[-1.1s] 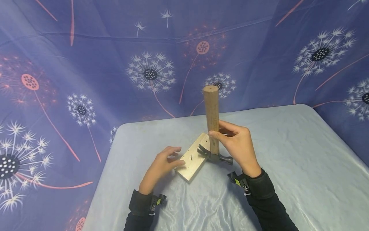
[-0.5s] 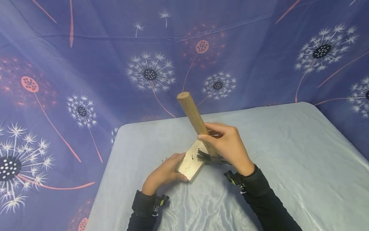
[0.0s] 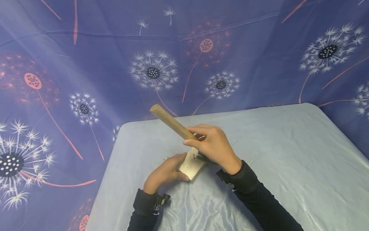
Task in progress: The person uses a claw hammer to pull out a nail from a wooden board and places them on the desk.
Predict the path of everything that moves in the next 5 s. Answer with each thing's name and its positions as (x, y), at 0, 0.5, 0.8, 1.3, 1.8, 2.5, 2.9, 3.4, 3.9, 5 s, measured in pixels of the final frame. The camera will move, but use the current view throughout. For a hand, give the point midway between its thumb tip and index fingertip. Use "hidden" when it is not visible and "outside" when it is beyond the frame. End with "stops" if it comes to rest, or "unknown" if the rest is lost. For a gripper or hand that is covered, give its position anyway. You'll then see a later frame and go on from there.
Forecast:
claw hammer with wooden handle: (184, 133) (180, 131) (184, 130) (195, 129) (198, 130) (221, 126) (223, 126) (220, 127) (220, 129) (227, 128)
thin metal nail: (194, 156) (194, 156) (194, 156) (194, 157) (195, 156) (200, 152) (200, 154) (191, 158) (184, 159) hidden
left hand: (189, 166) (192, 166) (191, 166) (190, 167) (190, 167) (189, 168) (190, 167) (198, 158) (197, 161) (168, 161)
right hand: (186, 137) (180, 134) (184, 133) (196, 132) (199, 134) (222, 127) (223, 128) (220, 132) (220, 135) (229, 131)

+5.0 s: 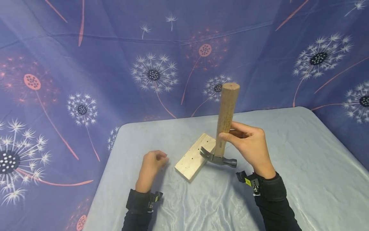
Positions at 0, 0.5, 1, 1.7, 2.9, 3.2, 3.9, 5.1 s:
claw hammer with wooden handle: (224, 127) (226, 126) (225, 126) (223, 128) (198, 142) (200, 141) (193, 137) (151, 129)
left hand: (167, 160) (168, 162) (174, 149) (185, 152) (202, 159) (202, 159) (195, 155) (158, 146)
right hand: (226, 130) (228, 129) (227, 129) (224, 133) (200, 148) (200, 148) (197, 141) (239, 126)

